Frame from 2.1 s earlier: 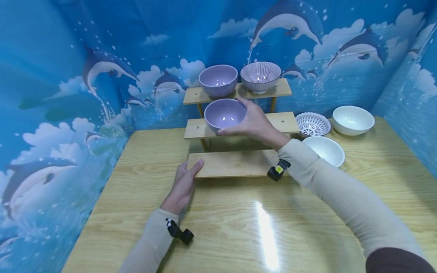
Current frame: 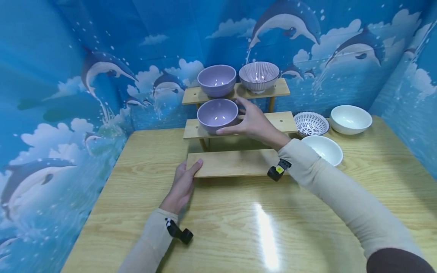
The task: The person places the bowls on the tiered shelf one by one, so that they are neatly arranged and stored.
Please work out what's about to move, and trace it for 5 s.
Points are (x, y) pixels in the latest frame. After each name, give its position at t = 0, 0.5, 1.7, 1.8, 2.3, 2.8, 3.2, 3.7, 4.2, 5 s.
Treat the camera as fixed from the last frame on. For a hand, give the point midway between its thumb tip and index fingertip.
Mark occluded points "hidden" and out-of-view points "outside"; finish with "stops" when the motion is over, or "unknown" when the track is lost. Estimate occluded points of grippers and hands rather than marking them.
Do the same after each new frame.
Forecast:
right hand: (227, 112) (248, 111) (318, 130) (321, 132) (328, 141) (331, 150) (327, 153) (324, 153) stops

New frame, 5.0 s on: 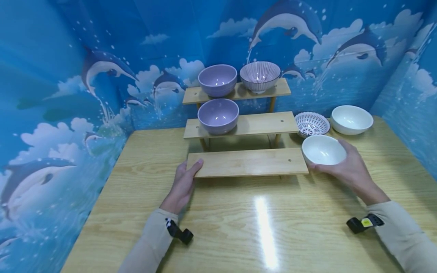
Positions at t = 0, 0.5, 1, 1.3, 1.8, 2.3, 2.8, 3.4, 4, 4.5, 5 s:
white bowl: (324, 152) (331, 149) (334, 144) (334, 138) (330, 128) (318, 122) (303, 119) (284, 117) (272, 115) (267, 114) (264, 113)
right hand: (325, 151) (333, 149) (335, 143) (338, 137) (333, 128) (321, 120) (305, 116) (286, 113) (274, 112) (268, 111) (266, 110)

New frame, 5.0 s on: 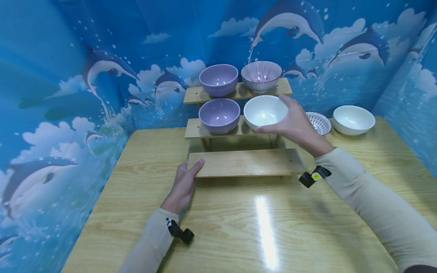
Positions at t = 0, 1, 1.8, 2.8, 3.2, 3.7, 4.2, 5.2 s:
right hand: (267, 110) (267, 109) (289, 105) (347, 106) (357, 109) (365, 114) (362, 118) (356, 118)

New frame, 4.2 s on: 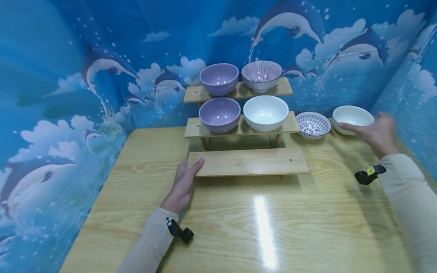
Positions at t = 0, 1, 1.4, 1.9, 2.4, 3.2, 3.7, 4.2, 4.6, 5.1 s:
white bowl: (353, 120) (352, 119) (351, 119) (353, 120) (362, 114) (369, 115) (362, 123) (343, 133) (324, 144) (293, 161)
right hand: (361, 118) (355, 118) (355, 117) (356, 118) (364, 112) (372, 115) (364, 123) (345, 132) (327, 143) (296, 159)

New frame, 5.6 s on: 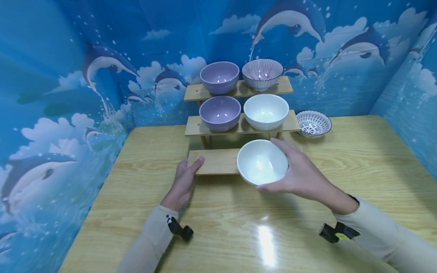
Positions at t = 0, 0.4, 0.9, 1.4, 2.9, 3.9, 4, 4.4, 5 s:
white bowl: (262, 163) (243, 161) (229, 161) (223, 157) (220, 154) stops
right hand: (263, 162) (246, 161) (231, 161) (224, 156) (223, 154) (286, 153) (294, 150) (318, 138) (327, 129)

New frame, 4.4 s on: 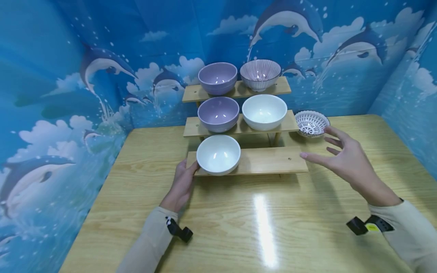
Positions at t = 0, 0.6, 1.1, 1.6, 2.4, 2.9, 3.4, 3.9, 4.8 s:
white bowl with dark dash pattern: (312, 124) (312, 124) (312, 124) (310, 123) (310, 121) (311, 123) (318, 122) (325, 124) (311, 137)
right hand: (316, 138) (326, 129) (321, 125) (316, 123) (314, 124) (316, 124) (322, 122) (329, 123) (313, 137)

